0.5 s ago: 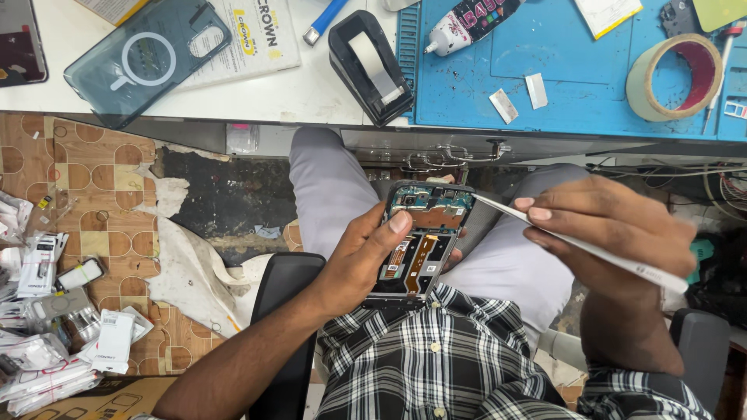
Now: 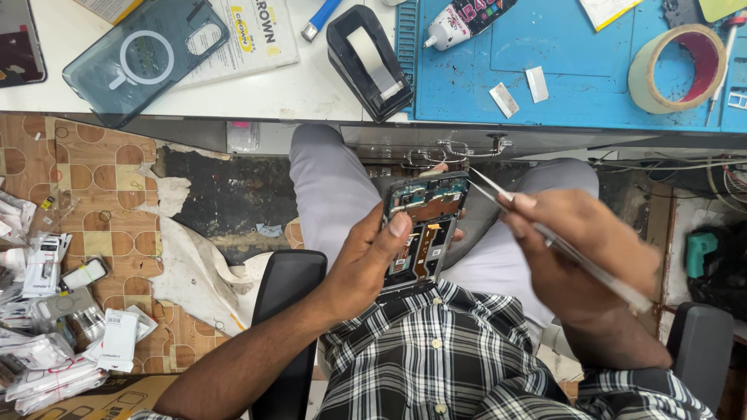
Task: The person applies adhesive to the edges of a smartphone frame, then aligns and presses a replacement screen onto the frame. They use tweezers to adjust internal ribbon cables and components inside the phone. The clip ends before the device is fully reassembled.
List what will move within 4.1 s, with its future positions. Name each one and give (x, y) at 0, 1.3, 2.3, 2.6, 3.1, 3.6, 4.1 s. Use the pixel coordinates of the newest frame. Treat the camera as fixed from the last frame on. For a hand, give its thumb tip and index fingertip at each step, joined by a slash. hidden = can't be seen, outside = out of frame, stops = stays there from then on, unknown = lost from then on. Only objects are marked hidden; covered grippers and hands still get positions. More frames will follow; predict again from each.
metal tweezers: (560, 243) (555, 169) (531, 61) stops
left hand: (399, 215)/(432, 179) (373, 199)/(451, 222) (366, 177)/(445, 193) (366, 183)/(437, 194) (371, 185)/(442, 199) (392, 194)/(421, 172) (392, 195)/(423, 174)
right hand: (509, 211)/(523, 193) (546, 172)/(530, 171) (494, 128)/(512, 115) (438, 218)/(449, 151) (443, 217)/(455, 161) (451, 221)/(462, 171) (461, 221)/(465, 168)

